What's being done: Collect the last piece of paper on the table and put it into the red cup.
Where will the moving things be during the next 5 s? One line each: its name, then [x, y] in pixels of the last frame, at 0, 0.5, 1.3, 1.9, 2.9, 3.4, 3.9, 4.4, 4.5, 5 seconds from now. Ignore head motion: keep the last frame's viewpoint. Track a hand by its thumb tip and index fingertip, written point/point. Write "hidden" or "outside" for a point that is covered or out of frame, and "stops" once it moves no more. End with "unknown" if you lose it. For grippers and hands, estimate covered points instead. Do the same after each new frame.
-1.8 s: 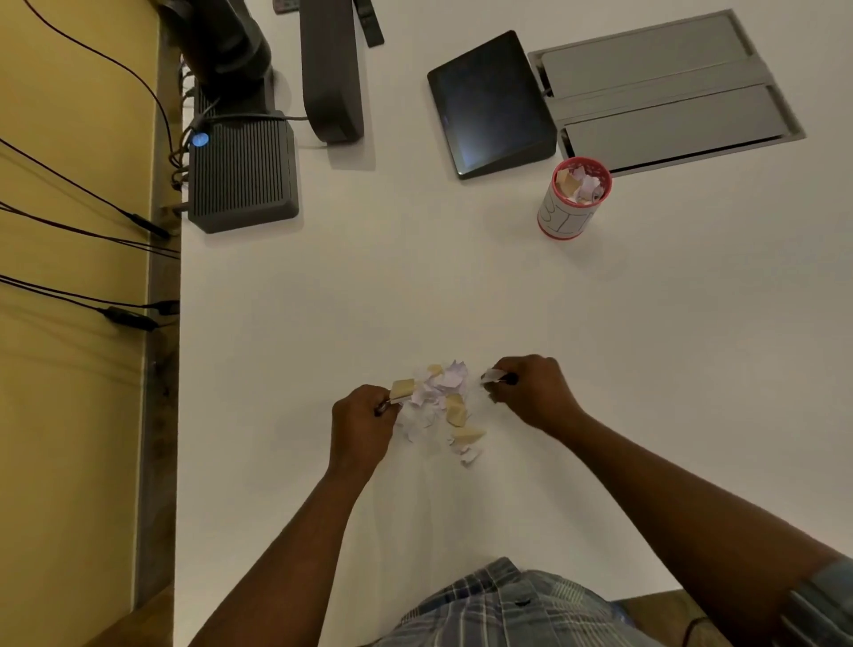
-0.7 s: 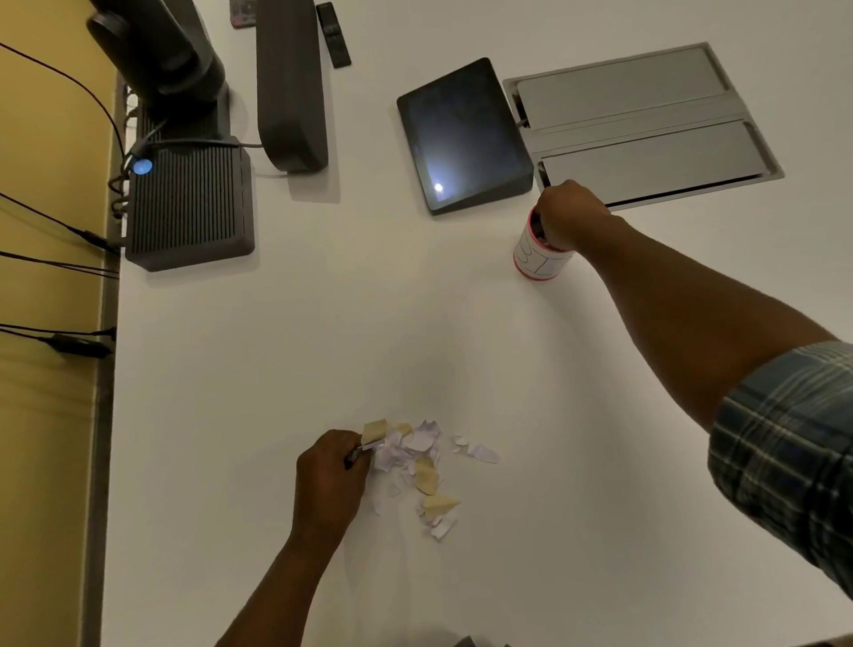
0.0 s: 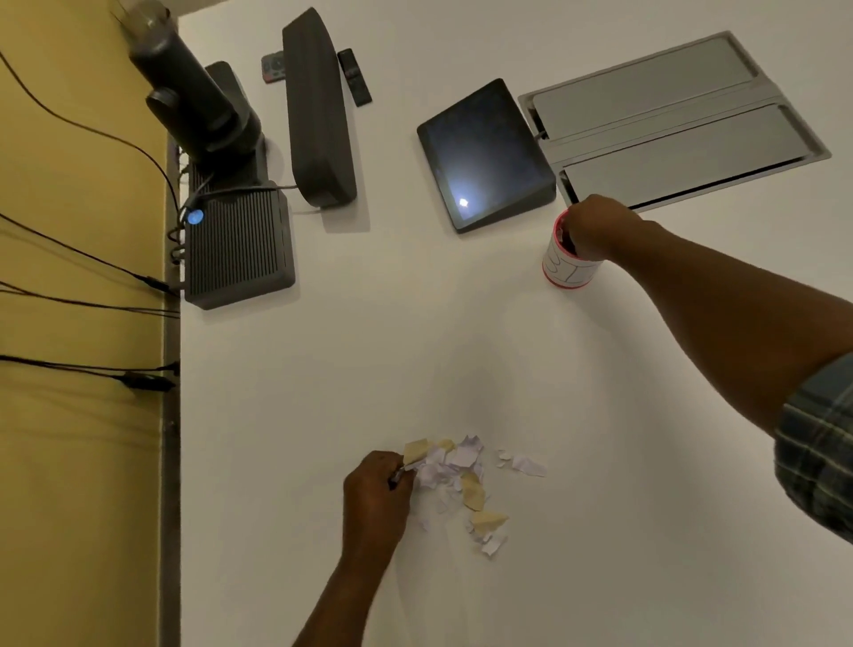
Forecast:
bunch of tan and white paper scraps: [414, 454] [418, 443] [593, 230] [609, 236] hidden hidden hidden hidden hidden hidden
bunch of white and tan paper scraps: [473, 492] [473, 492] [473, 492] [473, 492] [473, 492] [473, 492] [486, 520] [481, 530] [483, 525] [492, 501]
crumpled white paper scraps: [437, 471] [437, 471] [437, 471] [437, 471] [437, 471] [437, 471] [453, 504] [459, 534] [456, 529] [438, 506]
left hand: [405, 474]/[407, 477] [410, 465]/[403, 479] [567, 241]/[560, 235] [593, 245]/[595, 221] [595, 228]/[593, 224] [451, 349]/[460, 338] [452, 520]/[450, 492] [494, 574]/[443, 495] [486, 550]/[463, 507] [441, 510]/[440, 519]
right hand: [586, 257]/[582, 231] [584, 212]/[584, 208] [501, 507]/[507, 459] [509, 498]/[509, 456] [510, 497]/[510, 454] [500, 466]/[499, 427] [486, 482]/[475, 462] [479, 562]/[480, 469] [480, 546]/[464, 483] [504, 498]/[490, 491]

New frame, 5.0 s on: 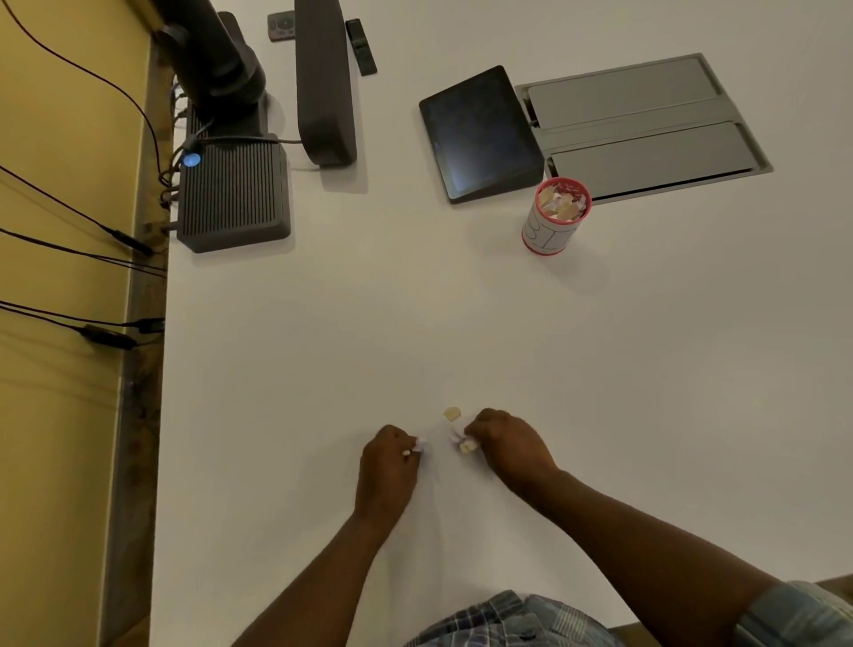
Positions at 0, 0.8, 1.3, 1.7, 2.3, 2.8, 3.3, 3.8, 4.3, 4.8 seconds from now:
bunch of white and tan paper scraps: [467, 442] [565, 186] [558, 192] [553, 197] hidden hidden hidden hidden hidden hidden
crumpled white paper scraps: [416, 447] [399, 385] [397, 386] [400, 387] [400, 388] [396, 386] [404, 375] [527, 219] [574, 205] [572, 208]
left hand: [420, 446]/[419, 453] [403, 386]/[404, 378] [399, 386]/[404, 377] [404, 388]/[409, 379] [404, 390]/[412, 378] [400, 388]/[409, 377] [410, 376]/[414, 370] [544, 215]/[534, 218] [579, 198]/[570, 181] [574, 204]/[572, 181]
right hand: [478, 438]/[465, 433] [574, 196]/[576, 180] [553, 217]/[562, 200] [560, 208]/[548, 188] [560, 218]/[560, 198] [556, 221]/[557, 198] [578, 158]/[575, 156] [503, 384]/[500, 369] [495, 406]/[492, 378] [494, 407]/[492, 380]

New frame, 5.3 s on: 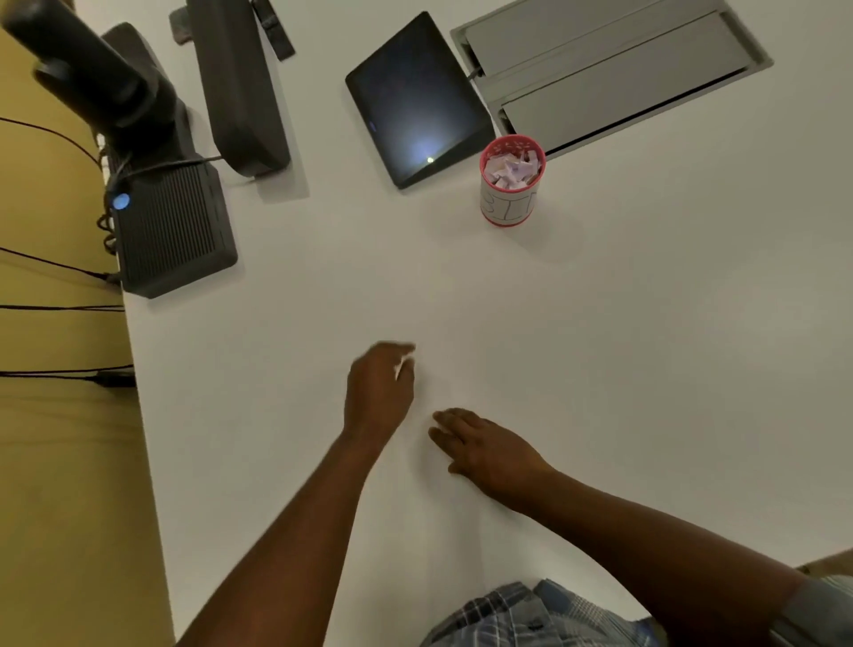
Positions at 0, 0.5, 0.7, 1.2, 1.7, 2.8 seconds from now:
small tan paper scrap: [459, 423] [476, 430] [483, 432] [523, 218] [506, 162] hidden
left hand: [408, 359]/[413, 345] [431, 464]/[434, 447] [441, 452]/[444, 433] [449, 391]/[415, 345] [429, 364]/[399, 325] [387, 394]/[365, 359]
right hand: [456, 470]/[435, 430] [474, 446]/[462, 444] [488, 427]/[481, 427] [522, 215]/[527, 210] [509, 153]/[519, 140] [496, 219]/[484, 210]

